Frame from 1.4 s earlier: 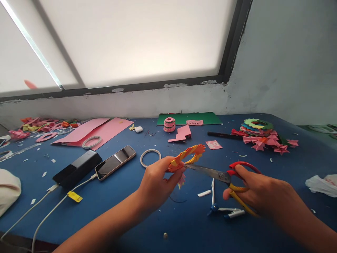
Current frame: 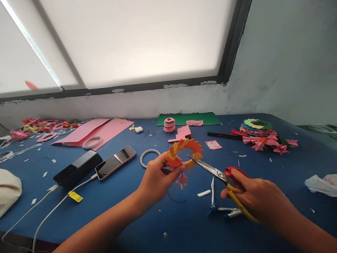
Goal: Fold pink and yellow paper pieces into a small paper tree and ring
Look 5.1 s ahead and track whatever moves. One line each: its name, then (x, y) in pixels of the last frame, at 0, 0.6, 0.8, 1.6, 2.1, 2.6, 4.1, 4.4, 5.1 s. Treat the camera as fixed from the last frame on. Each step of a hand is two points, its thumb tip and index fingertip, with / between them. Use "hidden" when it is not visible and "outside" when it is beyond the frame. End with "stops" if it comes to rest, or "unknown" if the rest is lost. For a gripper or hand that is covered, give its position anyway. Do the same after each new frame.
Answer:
orange and yellow paper ring with tassel: (185, 153) (184, 164) (184, 164) (184, 164) (184, 164) (184, 164) (166, 171) (175, 176) (176, 179)
red and yellow handled scissors: (225, 179) (225, 172) (224, 175) (218, 178) (219, 173) (232, 163) (227, 161) (225, 161) (220, 160)
left hand: (185, 167)/(181, 166) (175, 163)/(173, 151) (185, 163)/(184, 160) (183, 167)/(184, 175) (165, 149)/(162, 161) (156, 149)/(158, 149) (169, 159)/(164, 163) (178, 164)/(174, 167) (148, 131)/(146, 129)
right hand: (224, 189)/(226, 178) (223, 178)/(229, 164) (223, 185)/(227, 167) (216, 182)/(221, 169) (217, 176)/(222, 165) (228, 167)/(234, 165) (226, 166)/(227, 161) stops

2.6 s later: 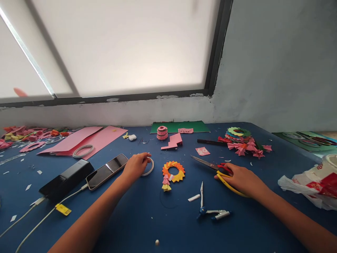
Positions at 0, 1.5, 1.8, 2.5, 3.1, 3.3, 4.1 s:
orange and yellow paper ring with tassel: (173, 171) (158, 178) (168, 183) stops
red and yellow handled scissors: (219, 169) (213, 167) (211, 167) stops
left hand: (150, 157)/(151, 157) (161, 166)/(157, 170) (170, 171)/(167, 174) (142, 140)/(140, 137) (148, 139)/(146, 136) (165, 151)/(164, 153) (180, 173)/(176, 178)
right hand: (216, 173)/(221, 171) (214, 172)/(215, 168) (214, 172)/(215, 167) (213, 173)/(214, 169) (216, 175)/(217, 171) (202, 172)/(199, 166) (184, 169)/(181, 174)

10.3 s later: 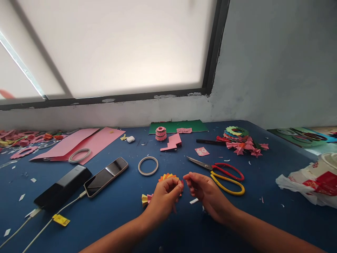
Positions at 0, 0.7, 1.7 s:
right hand: (188, 173)/(184, 180) (182, 184)/(183, 189) (181, 185)/(181, 190)

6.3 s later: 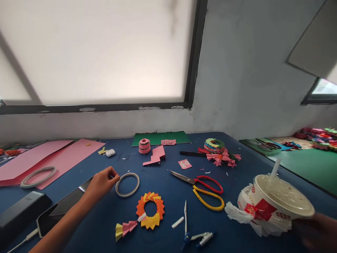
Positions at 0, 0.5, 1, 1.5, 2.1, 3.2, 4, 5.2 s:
left hand: (120, 175)/(116, 178) (119, 169)/(118, 170) (116, 167)/(116, 169) (121, 169)/(124, 168) (158, 206)/(161, 205) (154, 201)/(157, 205) (152, 200)/(155, 202) (155, 213)/(155, 221)

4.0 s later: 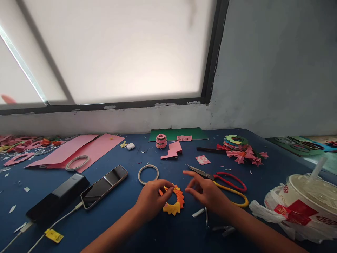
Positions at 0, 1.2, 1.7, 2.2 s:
left hand: (173, 187)/(175, 190) (176, 199)/(176, 206) (172, 193)/(175, 200) unknown
right hand: (185, 187)/(182, 186) (177, 201)/(177, 205) (186, 193)/(184, 197) (189, 187)/(184, 185)

